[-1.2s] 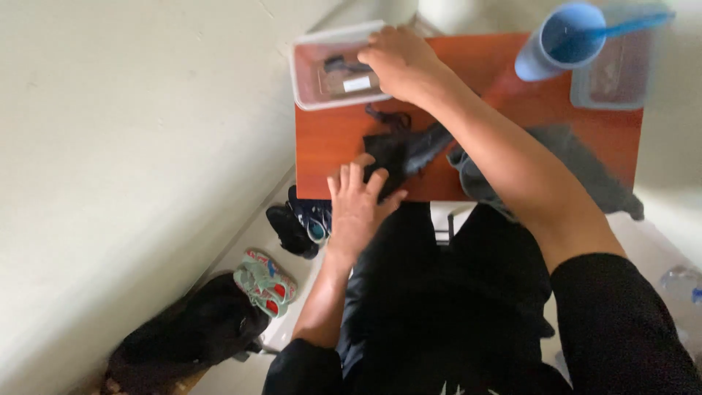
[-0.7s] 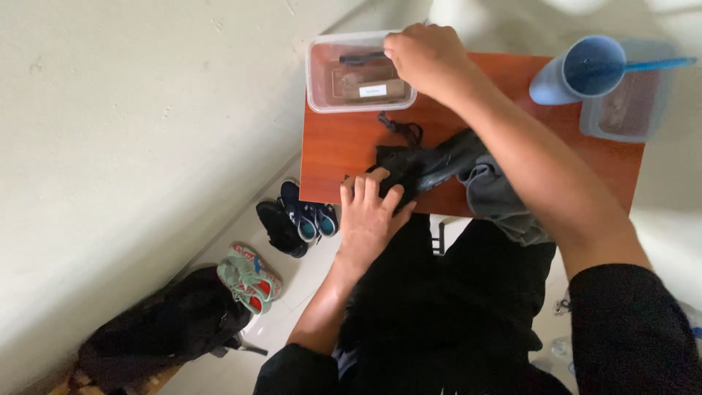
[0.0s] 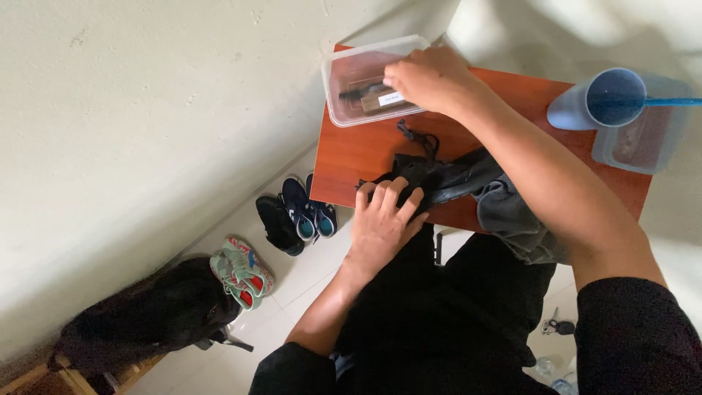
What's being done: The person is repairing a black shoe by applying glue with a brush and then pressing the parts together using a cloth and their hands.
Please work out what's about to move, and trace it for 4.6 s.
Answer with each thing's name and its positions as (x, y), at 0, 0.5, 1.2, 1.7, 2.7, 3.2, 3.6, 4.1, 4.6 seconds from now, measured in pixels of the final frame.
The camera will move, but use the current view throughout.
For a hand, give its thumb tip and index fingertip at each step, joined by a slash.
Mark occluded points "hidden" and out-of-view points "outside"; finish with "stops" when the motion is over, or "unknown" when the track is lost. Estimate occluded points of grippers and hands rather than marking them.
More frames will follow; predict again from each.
small black brush: (371, 89) (404, 92) (539, 227) (546, 204) (544, 213) (531, 214) (539, 228) (539, 222) (505, 234)
clear plastic container with white label: (375, 81) (385, 91) (374, 96) stops
black shoe with drawstring lace: (430, 182) (445, 189) (442, 202) (439, 203) (447, 201) (444, 201) (450, 202) (454, 217) (453, 216)
left hand: (423, 209)/(418, 185) (420, 221)/(425, 184) (439, 228)/(439, 197) (433, 226)/(437, 192) (438, 223)/(441, 188) (440, 223)/(448, 190) (440, 227)/(446, 196) (442, 239)/(445, 213) (444, 235)/(449, 209)
right hand: (390, 76)/(408, 85) (435, 94)/(430, 88) (538, 228)/(553, 239) (527, 193)/(567, 206) (530, 198)/(563, 220) (509, 207)/(546, 218) (510, 220)/(532, 234) (531, 230)/(531, 247) (512, 241)/(517, 255)

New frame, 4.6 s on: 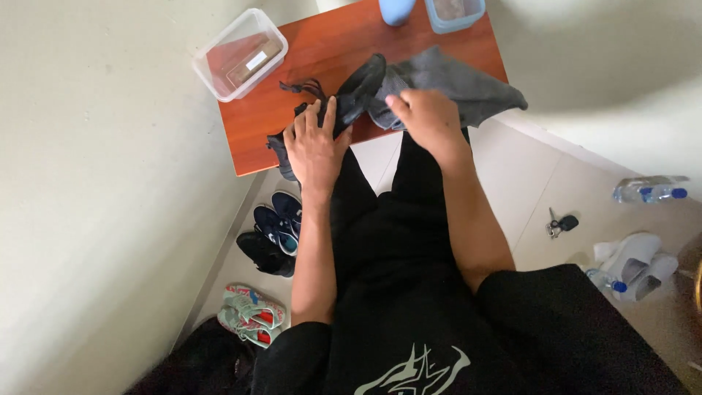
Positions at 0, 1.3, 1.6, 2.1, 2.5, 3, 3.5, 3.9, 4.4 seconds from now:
small black brush: (388, 102) (385, 92) (396, 77) (399, 74) (396, 75) (384, 86) (376, 96) (379, 90) (380, 86)
right hand: (391, 100)/(413, 119) (390, 88)/(409, 103) (405, 80)/(411, 87) (402, 77)/(412, 92) (400, 76)/(410, 89) (388, 83)/(398, 98) (378, 95)/(393, 103) (378, 98)/(388, 106) (383, 90)/(392, 100)

